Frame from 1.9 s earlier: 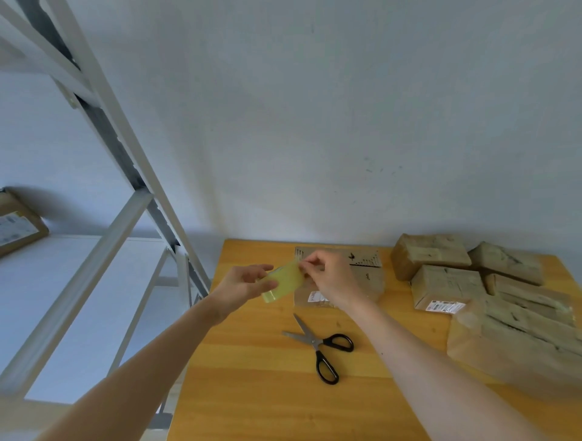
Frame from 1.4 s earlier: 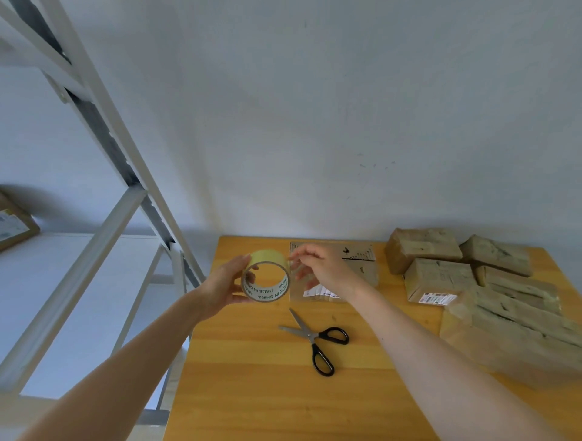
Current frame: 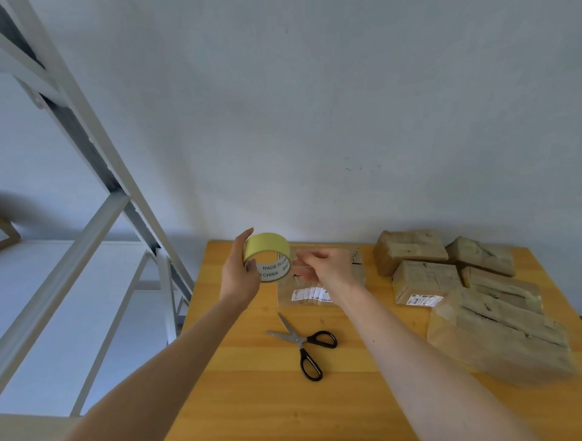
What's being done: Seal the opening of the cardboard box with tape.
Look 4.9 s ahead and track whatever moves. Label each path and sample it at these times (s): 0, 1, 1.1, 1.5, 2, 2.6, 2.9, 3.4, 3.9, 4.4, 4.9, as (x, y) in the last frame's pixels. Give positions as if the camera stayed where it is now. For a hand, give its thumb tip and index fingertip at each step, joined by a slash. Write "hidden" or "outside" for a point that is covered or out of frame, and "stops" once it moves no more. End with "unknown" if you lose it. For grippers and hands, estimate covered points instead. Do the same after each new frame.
yellowish tape roll: (268, 257) (244, 263) (244, 264) (243, 260) (245, 264) (245, 267) (252, 269) (261, 274) (261, 284) stops
cardboard box with white label: (320, 276) (320, 276) (320, 276) (320, 276) (320, 276) (320, 276) (320, 276) (320, 276) (320, 276) (332, 263) (330, 269)
left hand: (248, 261)/(251, 228) (225, 265)/(255, 234) (225, 269)/(260, 239) (219, 268)/(262, 239) (225, 260)/(268, 246) (226, 267)/(270, 246) (235, 274)/(277, 250) (250, 275)/(288, 254) (251, 278)/(275, 242) (276, 276)/(273, 268) (275, 278)/(271, 272)
right hand: (300, 253)/(298, 252) (382, 257)/(382, 257) (379, 260)/(380, 259) (374, 259)/(374, 259) (367, 265)/(365, 267) (358, 267)/(369, 267) (371, 258)/(372, 256) (340, 264)/(356, 248) (282, 283)/(292, 260) (292, 293)/(295, 271) (307, 360)/(321, 334)

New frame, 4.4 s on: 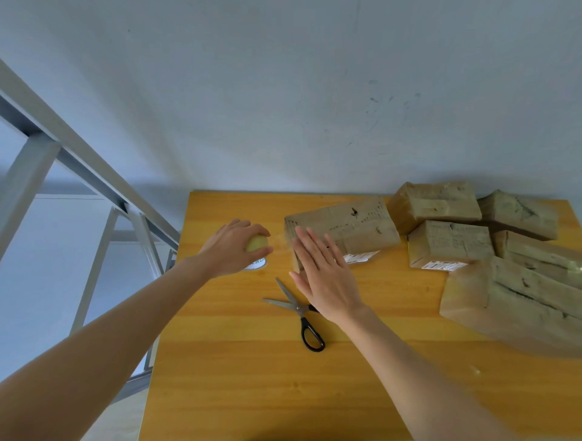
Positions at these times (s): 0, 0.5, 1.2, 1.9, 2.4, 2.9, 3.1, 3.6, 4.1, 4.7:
yellowish tape roll: (256, 251) (253, 249) (250, 254) (252, 255) hidden hidden hidden hidden hidden (246, 239)
black-handled scissors: (301, 310) (301, 311) (300, 321) (293, 280) (300, 282) (297, 285) (297, 285) (296, 295) (295, 316) (286, 308)
left hand: (273, 245)/(269, 232) (271, 247)/(266, 239) (268, 248)/(265, 240) (269, 252)/(264, 242) (296, 231)/(264, 221) (294, 233)/(259, 221) (293, 234)/(255, 216) (296, 238)/(255, 212) (300, 233)/(261, 211) (249, 234)/(247, 228)
right hand: (293, 267)/(296, 238) (309, 331)/(324, 302) (290, 341)/(306, 349) (280, 284)/(299, 308) (281, 292)/(311, 308) (285, 301)/(309, 305) (288, 305)/(311, 306) (272, 312)/(311, 316) (296, 326)/(316, 301) (293, 287)/(290, 265)

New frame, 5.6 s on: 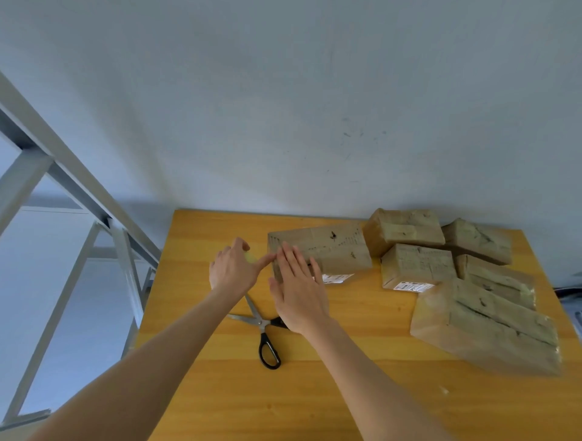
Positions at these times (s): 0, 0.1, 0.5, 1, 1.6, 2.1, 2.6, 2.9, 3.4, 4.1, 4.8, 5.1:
yellowish tape roll: (237, 252) (238, 251) (243, 249) (257, 246) (249, 262) (246, 270) (247, 273) (247, 270) (251, 276) (244, 288) (242, 280) (241, 280)
black-handled scissors: (263, 326) (263, 326) (263, 326) (263, 326) (263, 326) (263, 326) (263, 326) (263, 326) (263, 326) (263, 326) (265, 326) (282, 338)
left hand: (274, 250)/(246, 248) (275, 249)/(244, 248) (274, 247)/(241, 239) (267, 252)/(266, 225) (219, 263)/(245, 222) (221, 280)/(273, 259) (229, 277)/(273, 262) (226, 277)/(272, 259) (219, 294)/(266, 258) (258, 282)/(257, 257) (259, 272)/(261, 263) (256, 273)/(261, 267)
right hand: (272, 274)/(281, 244) (283, 271)/(294, 242) (325, 256)/(339, 232) (267, 231)/(268, 230) (318, 248)/(317, 248) (320, 253)/(321, 250) (316, 257)/(320, 250) (320, 251)/(339, 228) (292, 281)/(303, 247) (279, 299)/(279, 260) (271, 342)/(286, 315) (282, 359)/(298, 350)

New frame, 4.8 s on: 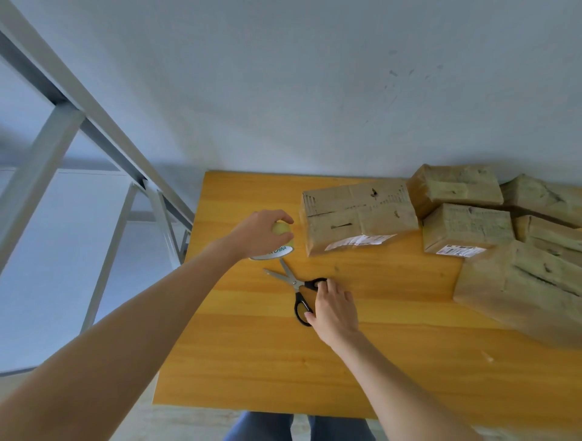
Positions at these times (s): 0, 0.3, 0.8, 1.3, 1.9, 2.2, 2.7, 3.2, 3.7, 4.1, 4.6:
yellowish tape roll: (276, 240) (274, 239) (273, 238) (274, 237) (272, 236) (271, 236) (269, 235) (280, 225) (324, 190) (317, 190) (301, 193)
black-handled scissors: (298, 286) (317, 298) (316, 285) (310, 259) (313, 258) (327, 291) (323, 298) stops
left hand: (293, 232)/(294, 223) (290, 232)/(295, 227) (290, 230)/(295, 225) (291, 229)/(294, 223) (292, 208)/(281, 202) (299, 197)/(288, 199) (272, 222)/(283, 216) (287, 210)/(299, 203) (338, 202)/(327, 138) (291, 191)/(313, 147) (282, 195)/(334, 165)
right hand: (305, 302)/(320, 277) (316, 318)/(333, 310) (300, 288)/(312, 306) (299, 259)/(307, 289) (298, 262)/(319, 290) (319, 302)/(340, 312) (342, 299)/(342, 293) (319, 226)/(327, 224) (351, 176)/(347, 180) (403, 167)/(396, 174) (405, 155)/(400, 171)

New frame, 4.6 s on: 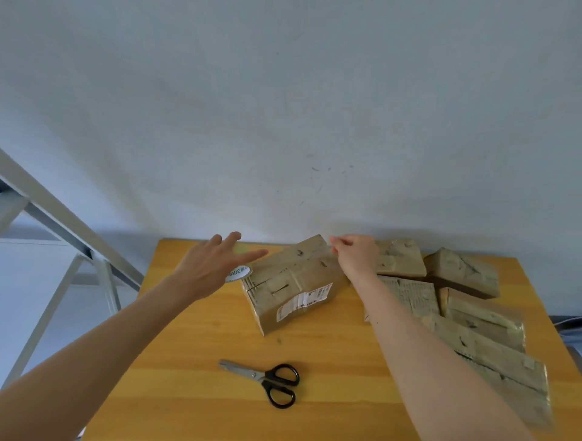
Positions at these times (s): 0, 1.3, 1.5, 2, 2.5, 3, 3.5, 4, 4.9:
yellowish tape roll: (236, 269) (239, 279) (242, 277) (230, 281) (230, 280) (239, 279) (244, 274) (236, 276) (234, 280)
black-handled scissors: (262, 377) (262, 377) (262, 377) (262, 377) (261, 377) (269, 376) (297, 333) (284, 299) (287, 302)
left hand: (218, 271)/(266, 244) (233, 270)/(275, 250) (255, 277)/(269, 245) (259, 270)/(249, 261) (264, 267)/(259, 261) (270, 266)/(269, 257) (275, 261)/(274, 253) (265, 264)/(264, 257) (254, 293)/(236, 266)
right hand: (332, 234)/(328, 248) (292, 254)/(299, 228) (285, 271)/(293, 240) (293, 295)/(300, 267) (286, 430)/(291, 400) (269, 410)/(282, 388) (292, 336)/(289, 365) (281, 289)/(278, 324) (273, 304)/(277, 338)

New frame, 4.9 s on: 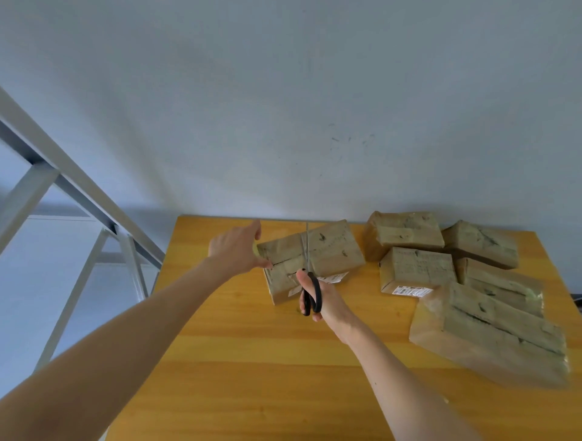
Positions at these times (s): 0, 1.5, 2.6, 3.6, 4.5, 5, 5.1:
yellowish tape roll: (256, 250) (240, 241) (284, 244) (294, 274) (303, 278) (290, 275) (288, 274)
black-handled scissors: (308, 270) (299, 311) (300, 335) stops
left hand: (275, 262)/(257, 236) (258, 241)/(236, 228) (303, 253)/(297, 229) (323, 255)/(345, 250) (334, 267)/(332, 255) (335, 258)/(329, 241) (334, 260)/(329, 240)
right hand: (296, 270)/(300, 303) (284, 320)/(294, 340) (332, 257)/(334, 263) (367, 252)/(363, 259) (344, 263)/(363, 239) (323, 322)/(332, 313) (310, 348)/(319, 330)

